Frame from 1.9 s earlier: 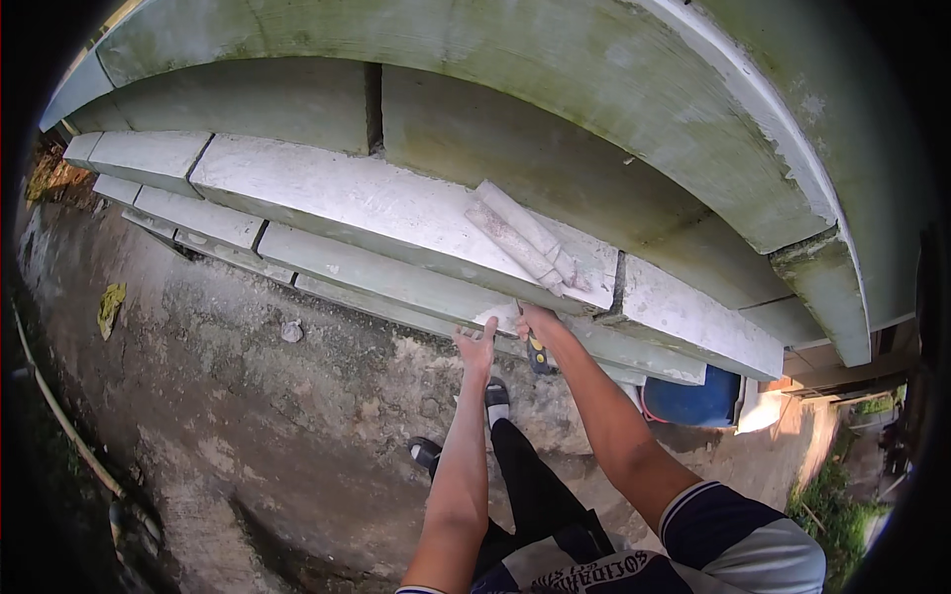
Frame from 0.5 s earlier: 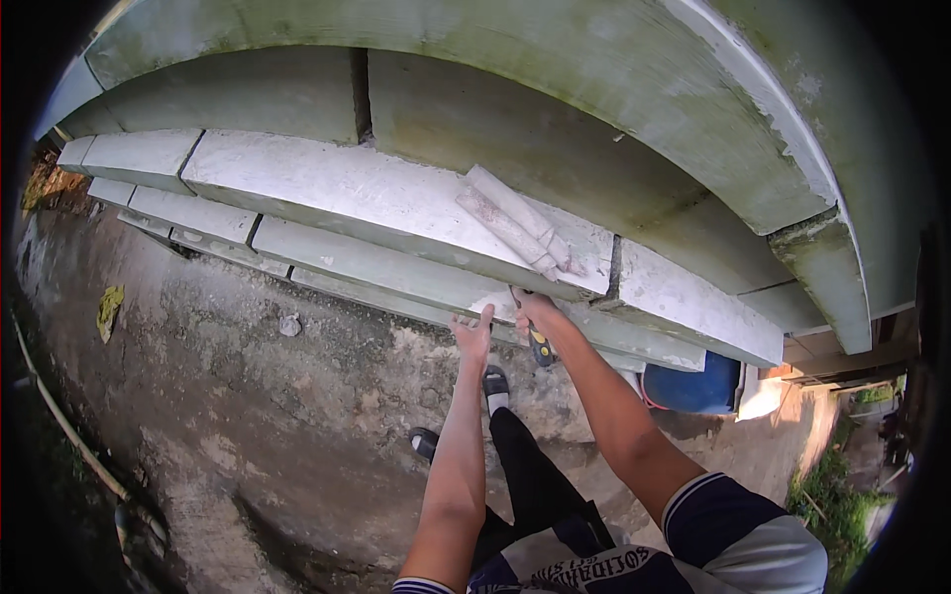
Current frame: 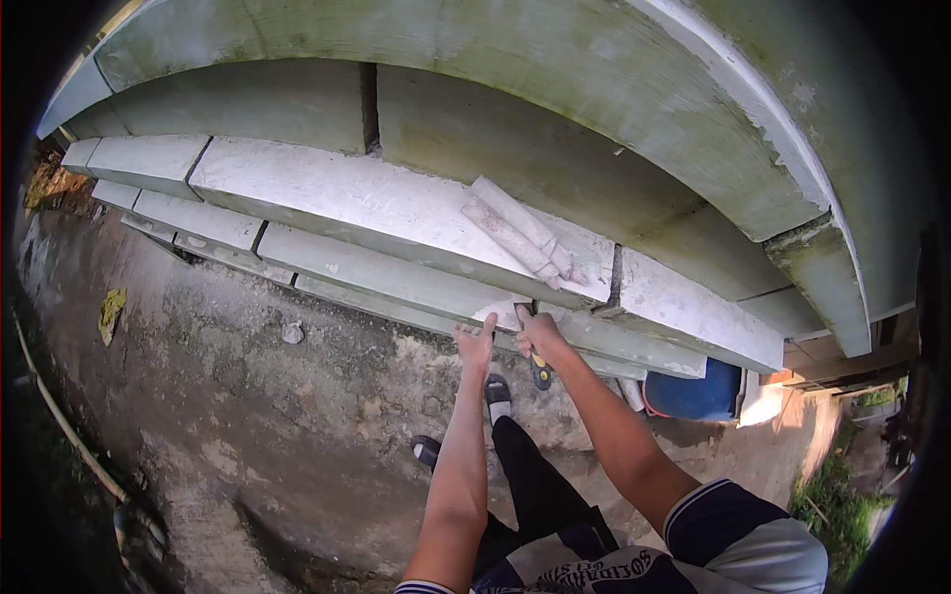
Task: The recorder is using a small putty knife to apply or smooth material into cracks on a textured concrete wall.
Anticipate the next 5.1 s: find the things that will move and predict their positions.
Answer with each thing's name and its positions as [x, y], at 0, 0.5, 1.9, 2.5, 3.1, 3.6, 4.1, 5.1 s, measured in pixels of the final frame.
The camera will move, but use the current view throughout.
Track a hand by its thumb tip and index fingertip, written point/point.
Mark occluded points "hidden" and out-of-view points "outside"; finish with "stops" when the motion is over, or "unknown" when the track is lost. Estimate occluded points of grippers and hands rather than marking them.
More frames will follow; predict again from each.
putty knife with black and yellow handle: [535, 350] [538, 332] [534, 330] [579, 408] [606, 373] [546, 332] [555, 329] [525, 311]
left hand: [494, 314]/[459, 319] [502, 310]/[465, 316] [500, 311]/[466, 316] [494, 308]/[460, 289] [563, 326]/[541, 304] [488, 400]/[472, 376] [414, 409]/[400, 385] [207, 21]/[199, 85]
right hand: [516, 303]/[521, 323] [519, 290]/[523, 310] [515, 288]/[518, 309] [557, 387]/[563, 391] [596, 372]/[592, 373] [556, 357]/[543, 331] [546, 342]/[538, 312] [525, 311]/[503, 288]

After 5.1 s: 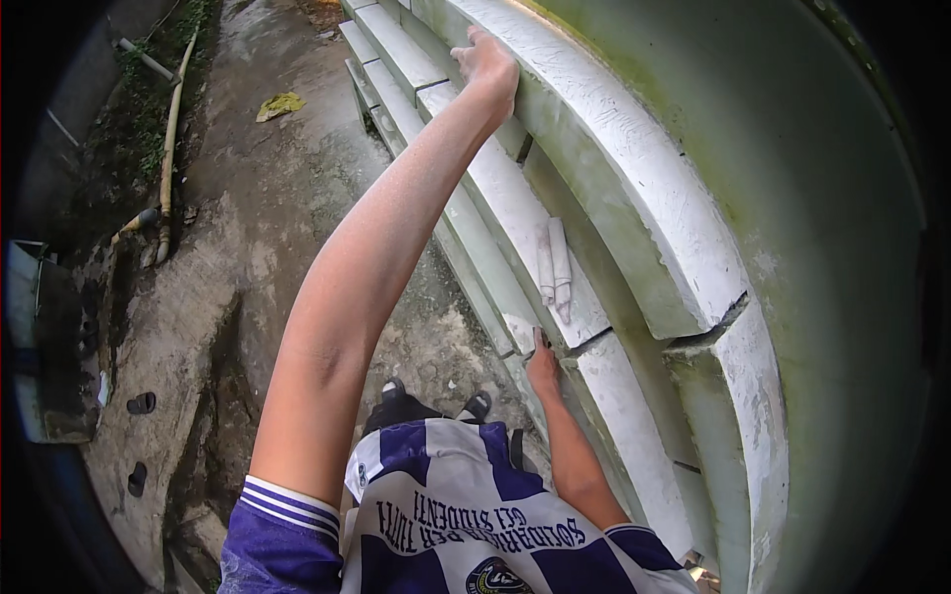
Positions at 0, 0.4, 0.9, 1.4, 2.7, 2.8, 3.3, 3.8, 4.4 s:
putty knife with black and yellow handle: [539, 353] [542, 355] [542, 347] [540, 359] [528, 369] [538, 368] [520, 373] [532, 373] [529, 363]
left hand: [481, 29]/[459, 53] [480, 19]/[467, 36] [481, 17]/[479, 22] [508, 20]/[476, 36] [506, 22]/[455, 41] [507, 17]/[456, 36] [493, 18]/[445, 38] stops
right hand: [539, 354]/[540, 326] [539, 357]/[543, 329] [536, 346]/[541, 324] [533, 358]/[540, 339] [536, 336]/[529, 349] [538, 336]/[531, 349] [527, 340]/[523, 349] [519, 374]/[532, 366] [522, 367]/[538, 341]

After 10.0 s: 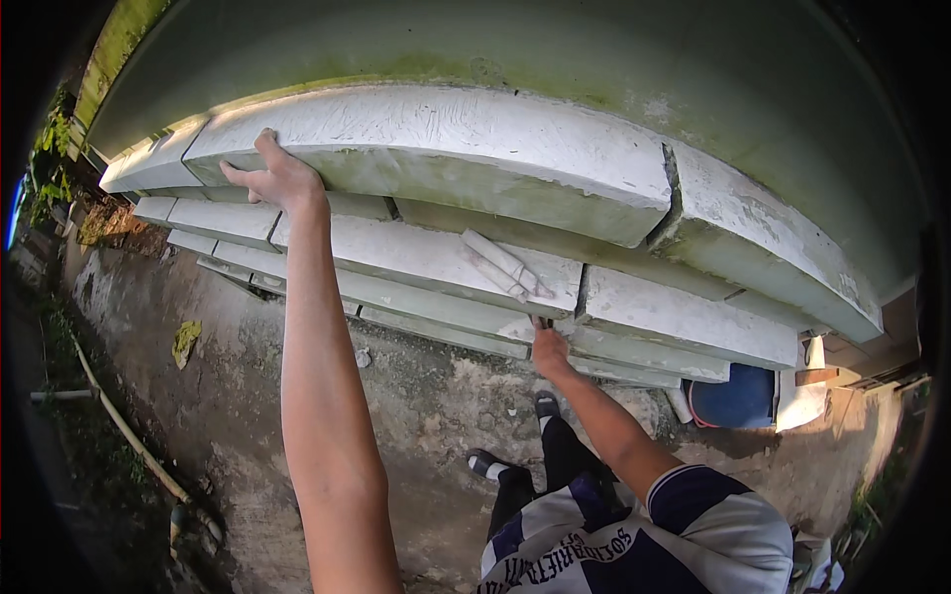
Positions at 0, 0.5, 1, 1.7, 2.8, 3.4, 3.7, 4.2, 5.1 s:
left hand: [266, 131]/[222, 173] [263, 137]/[221, 177] [267, 129]/[224, 170] [265, 131]/[223, 171] [264, 135]/[222, 177] [500, 410]/[475, 406] [530, 388]/[513, 370] [548, 377]/[533, 357] [535, 387]/[521, 368]
right hand: [541, 342]/[535, 315] [542, 348]/[535, 319] [540, 337]/[536, 313] [540, 336]/[535, 315] [560, 366]/[548, 344] [556, 354]/[547, 337] [557, 351]/[550, 334] [558, 347]/[552, 333] [556, 341]/[541, 321]

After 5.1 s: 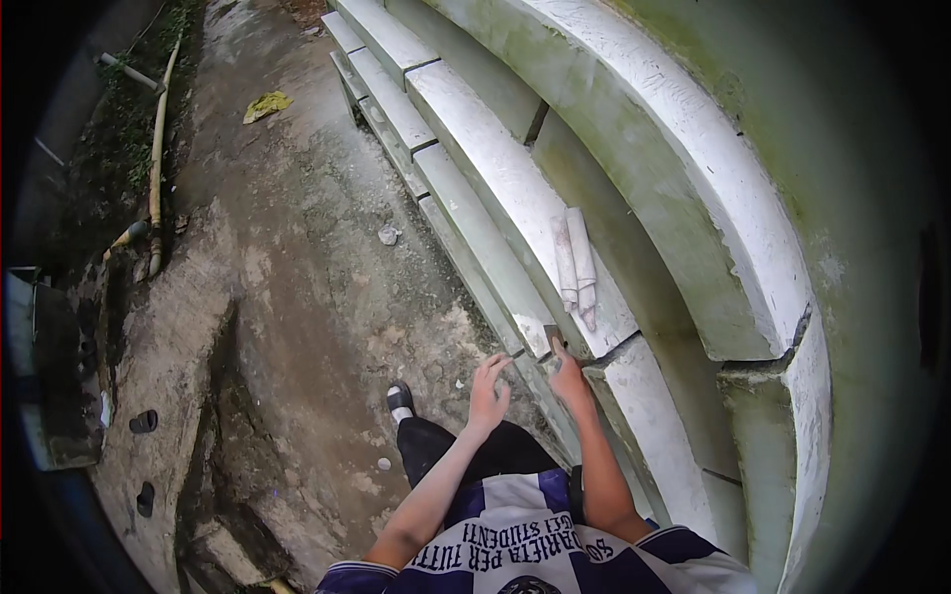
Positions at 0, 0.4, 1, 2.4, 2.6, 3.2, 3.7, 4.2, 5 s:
right hand: [551, 369]/[556, 343] [552, 377]/[553, 342] [553, 373]/[550, 343] [551, 369]/[557, 335] [545, 381]/[559, 355] [574, 368]/[579, 367] [585, 376]/[587, 379] [548, 410]/[553, 401] [514, 451]/[527, 432]

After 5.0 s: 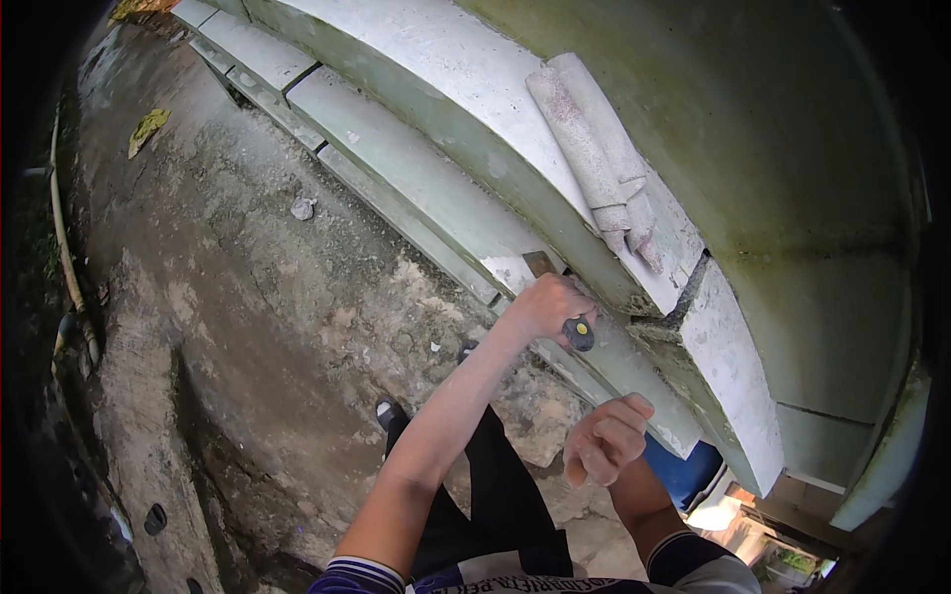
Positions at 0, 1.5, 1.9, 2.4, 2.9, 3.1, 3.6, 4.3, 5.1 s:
putty knife with black and yellow handle: [560, 301] [569, 314] [570, 309] [567, 377] [514, 407] [522, 392] [595, 383] [559, 403] [536, 302]
left hand: [571, 335]/[580, 322] [576, 346]/[581, 335] [584, 338]/[583, 329] [579, 404]/[576, 394] [528, 426]/[540, 415] [482, 388]/[499, 345] [528, 309]/[546, 267] [414, 266]/[381, 226] [361, 327]/[323, 270]
right hand: [564, 481]/[575, 447] [558, 443]/[579, 426] [542, 376]/[561, 369] [574, 418]/[595, 398] [518, 453]/[508, 419] [522, 425]/[518, 389] [595, 388]/[596, 401] [549, 432]/[561, 429] [532, 311]/[528, 277]

